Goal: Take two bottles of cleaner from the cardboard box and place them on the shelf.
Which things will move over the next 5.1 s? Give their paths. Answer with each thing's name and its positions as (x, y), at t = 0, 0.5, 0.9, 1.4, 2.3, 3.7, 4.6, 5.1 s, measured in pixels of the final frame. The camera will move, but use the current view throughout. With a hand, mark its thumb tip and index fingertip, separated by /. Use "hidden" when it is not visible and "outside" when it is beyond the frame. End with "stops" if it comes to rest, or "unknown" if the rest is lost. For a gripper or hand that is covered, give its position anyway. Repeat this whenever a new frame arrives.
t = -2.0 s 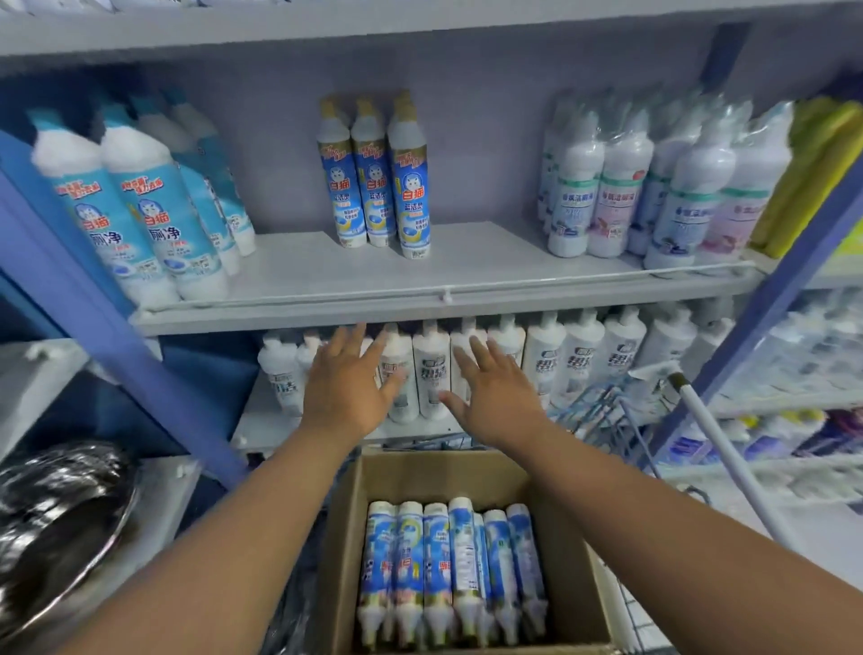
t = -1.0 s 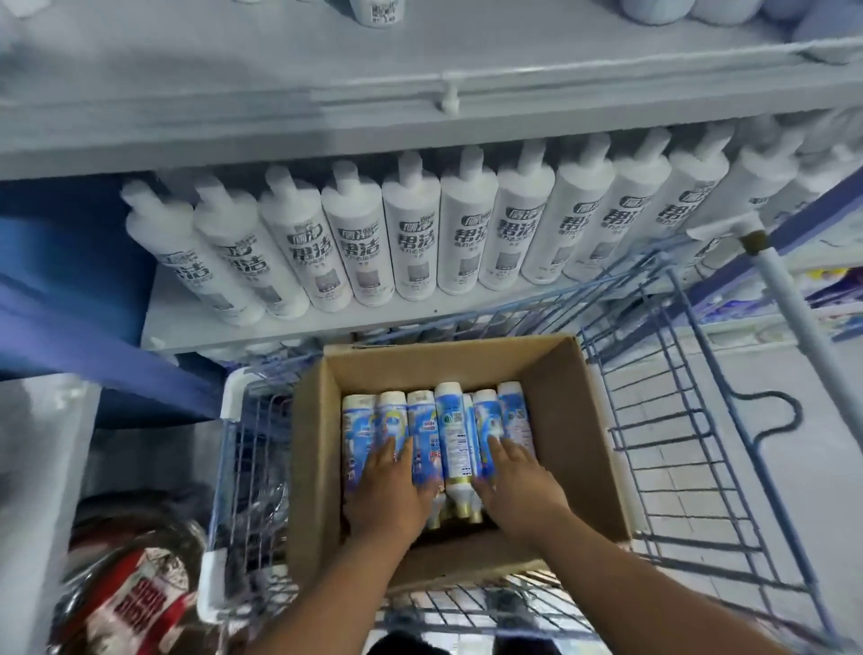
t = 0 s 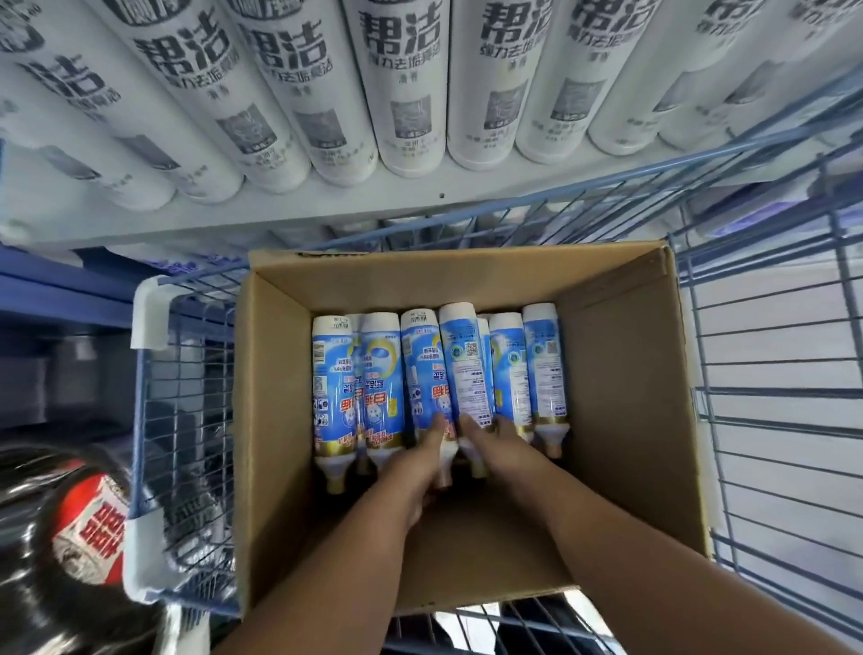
blue cleaner bottle with gold cap: (427, 385) (425, 391) (407, 425) hidden hidden hidden hidden hidden
blue cleaner bottle with gold cap: (467, 378) (470, 386) (487, 444) hidden hidden hidden hidden hidden
left hand: (445, 408)/(430, 441) (443, 402)/(439, 424) (426, 433)/(420, 445) unknown
right hand: (462, 410)/(493, 412) (466, 405)/(476, 416) (488, 478)/(486, 469) unknown

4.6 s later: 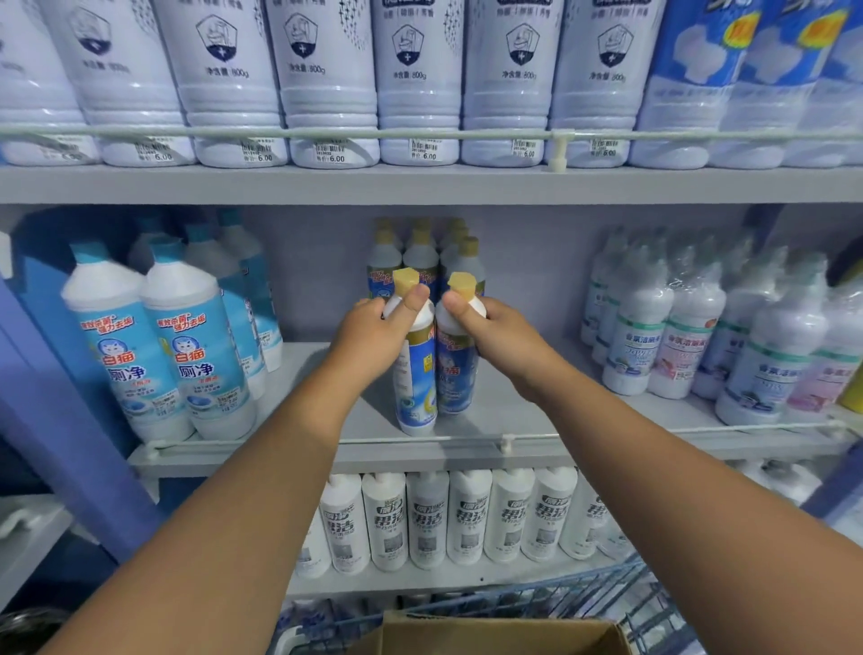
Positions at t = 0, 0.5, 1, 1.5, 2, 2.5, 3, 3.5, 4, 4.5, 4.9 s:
blue cleaner bottle with gold cap: (414, 358) (415, 352) (396, 344) (377, 333) (383, 326) (384, 320) (387, 314) stops
blue cleaner bottle with gold cap: (456, 351) (458, 346) (443, 343) (429, 332) (424, 325) (424, 318) stops
left hand: (424, 287)/(413, 325) (434, 335)/(417, 324) (412, 369)/(392, 340) (390, 363)/(374, 342) (407, 367)/(376, 349) (387, 359)/(374, 347) (395, 349)/(378, 342) (390, 345)/(380, 338) (388, 352)/(376, 347) (403, 403)/(389, 373) (424, 503)/(404, 456)
right hand: (444, 292)/(441, 318) (449, 303)/(462, 312) (423, 384)/(448, 357) (416, 372)/(437, 348) (410, 369)/(437, 352) (411, 358)/(437, 356) (425, 366)/(435, 364) (426, 374)/(435, 365) (429, 377)/(434, 367) (414, 411)/(434, 383) (470, 515)/(481, 457)

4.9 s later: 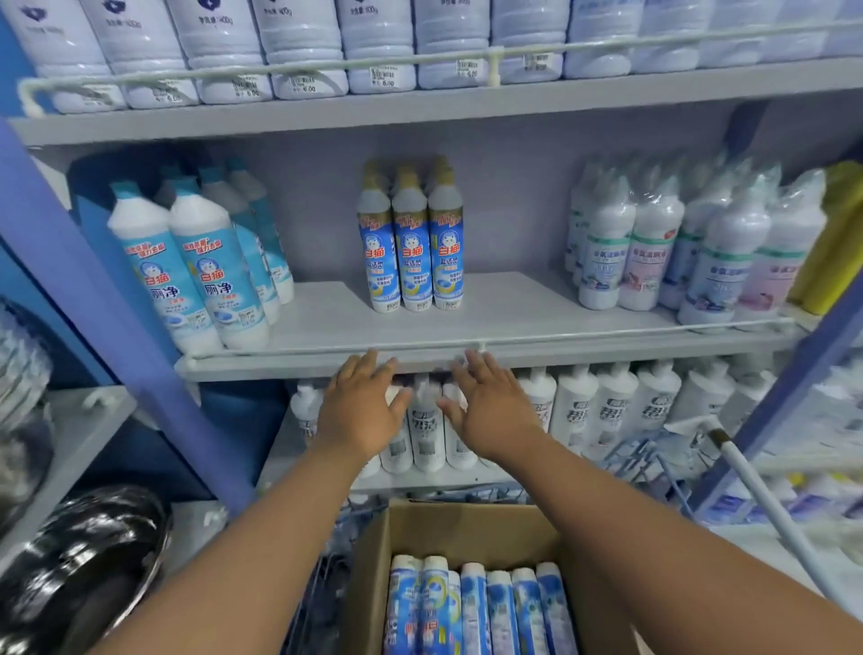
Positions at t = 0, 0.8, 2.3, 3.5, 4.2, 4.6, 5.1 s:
blue cleaner bottle with gold cap: (402, 610) hidden (401, 613) (440, 629) (434, 578) (408, 492) (378, 354)
blue cleaner bottle with gold cap: (434, 610) (434, 610) (435, 613) (477, 625) (482, 569) (453, 495) (422, 362)
left hand: (406, 386)/(391, 355) (450, 570)/(427, 536) (423, 619)/(399, 619) (455, 621)/(440, 628) (451, 565)/(442, 585) (419, 478)/(424, 491) (398, 333)/(403, 357)
right hand: (443, 394)/(456, 354) (482, 571)/(492, 530) (427, 628)/(439, 631) (474, 627)/(476, 627) (477, 565)/(479, 573) (454, 488)/(454, 494) (429, 348)/(433, 364)

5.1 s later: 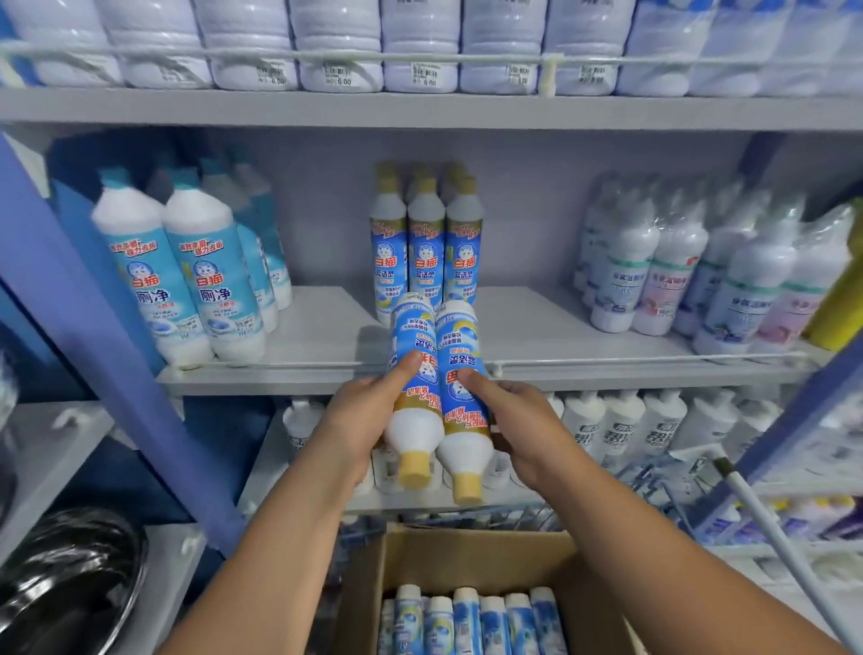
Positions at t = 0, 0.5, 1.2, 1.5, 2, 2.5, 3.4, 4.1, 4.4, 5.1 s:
blue cleaner bottle with gold cap: (414, 385) (414, 370) (419, 345) (421, 346) (412, 294) (418, 276) (395, 280) (388, 279) (389, 275) (383, 267)
blue cleaner bottle with gold cap: (461, 394) (460, 377) (462, 345) (467, 347) (462, 295) (459, 278) (439, 278) (429, 273) (430, 272) (423, 265)
left hand: (426, 356)/(426, 382) (423, 331)/(403, 347) (420, 368)/(420, 329) (450, 411)/(430, 329) (429, 271)/(418, 271) (437, 234)/(421, 246) (411, 343)/(396, 309) (395, 338)/(388, 311) (414, 333)/(380, 311) (392, 325)/(380, 303)
right hand: (457, 374)/(457, 389) (455, 351)/(454, 371) (474, 341)/(461, 330) (454, 411)/(461, 330) (454, 282)/(454, 272) (461, 207)/(453, 241) (423, 333)/(444, 305) (426, 324)/(433, 298) (419, 320)/(436, 302) (420, 316)/(432, 298)

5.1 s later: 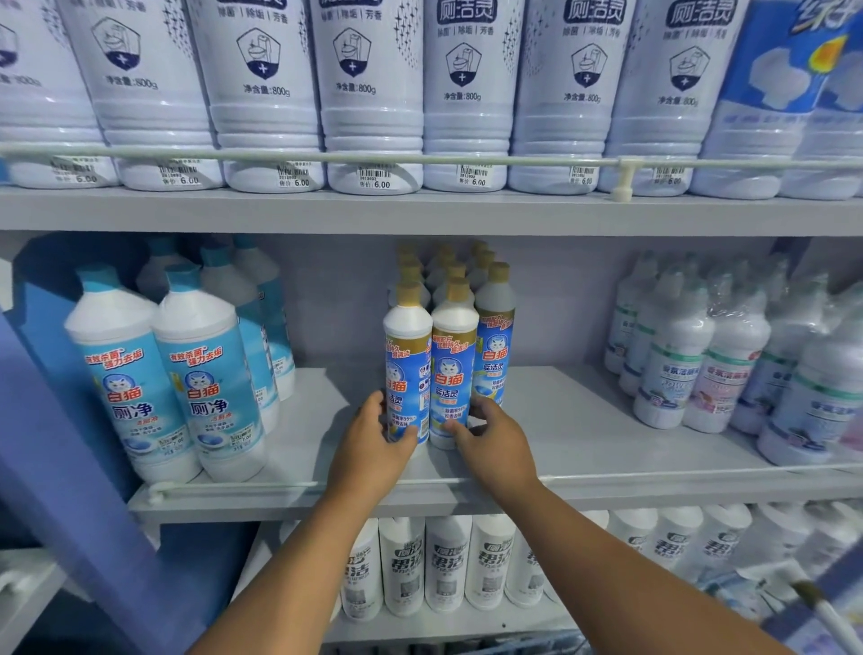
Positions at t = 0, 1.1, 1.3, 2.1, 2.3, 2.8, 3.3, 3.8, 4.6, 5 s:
left hand: (414, 430)/(400, 405) (418, 419)/(396, 391) (418, 418)/(396, 390) (418, 422)/(404, 403) (419, 422)/(404, 400) (419, 421)/(397, 400) (465, 533)/(435, 478) outside outside outside
right hand: (448, 419)/(459, 396) (449, 419)/(460, 397) (449, 419)/(462, 396) (446, 420)/(459, 399) (444, 420)/(460, 399) (449, 424)/(470, 406) (528, 569)/(531, 506) outside outside outside

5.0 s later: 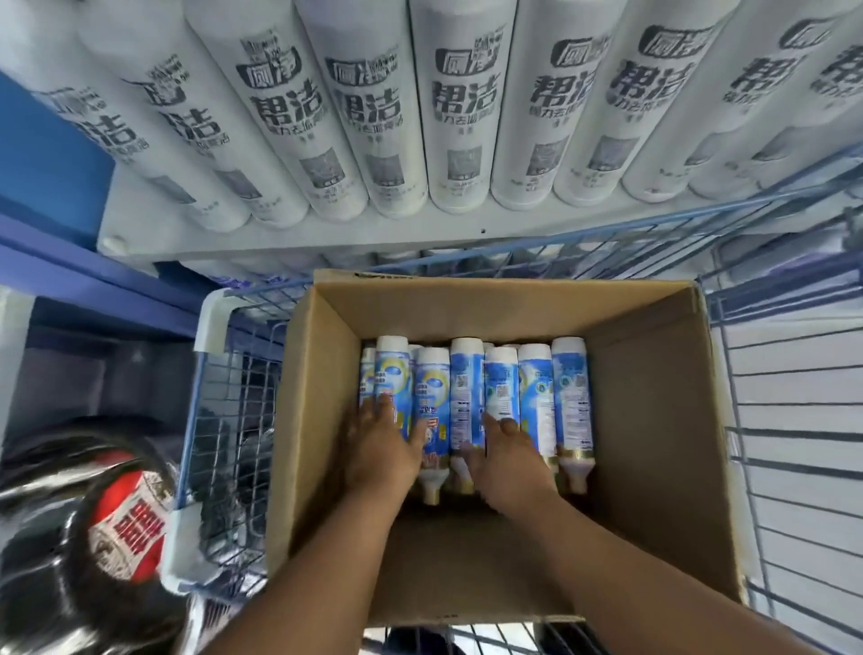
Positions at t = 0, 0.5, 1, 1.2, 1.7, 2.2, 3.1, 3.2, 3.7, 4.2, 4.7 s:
blue cleaner bottle with gold cap: (392, 392) (390, 395) (394, 398) (398, 402) (419, 425) (344, 361) hidden hidden hidden hidden hidden
blue cleaner bottle with gold cap: (431, 416) (430, 411) (432, 403) (437, 405) (489, 432) hidden hidden hidden hidden hidden hidden
left hand: (420, 416)/(378, 390) (411, 421)/(378, 421) (416, 423)/(391, 427) (416, 411)/(397, 420) (435, 427)/(424, 451) unknown
right hand: (462, 441)/(485, 410) (439, 443)/(437, 460) (423, 430)/(428, 443) (434, 420)/(438, 444) (484, 441)/(471, 466) unknown

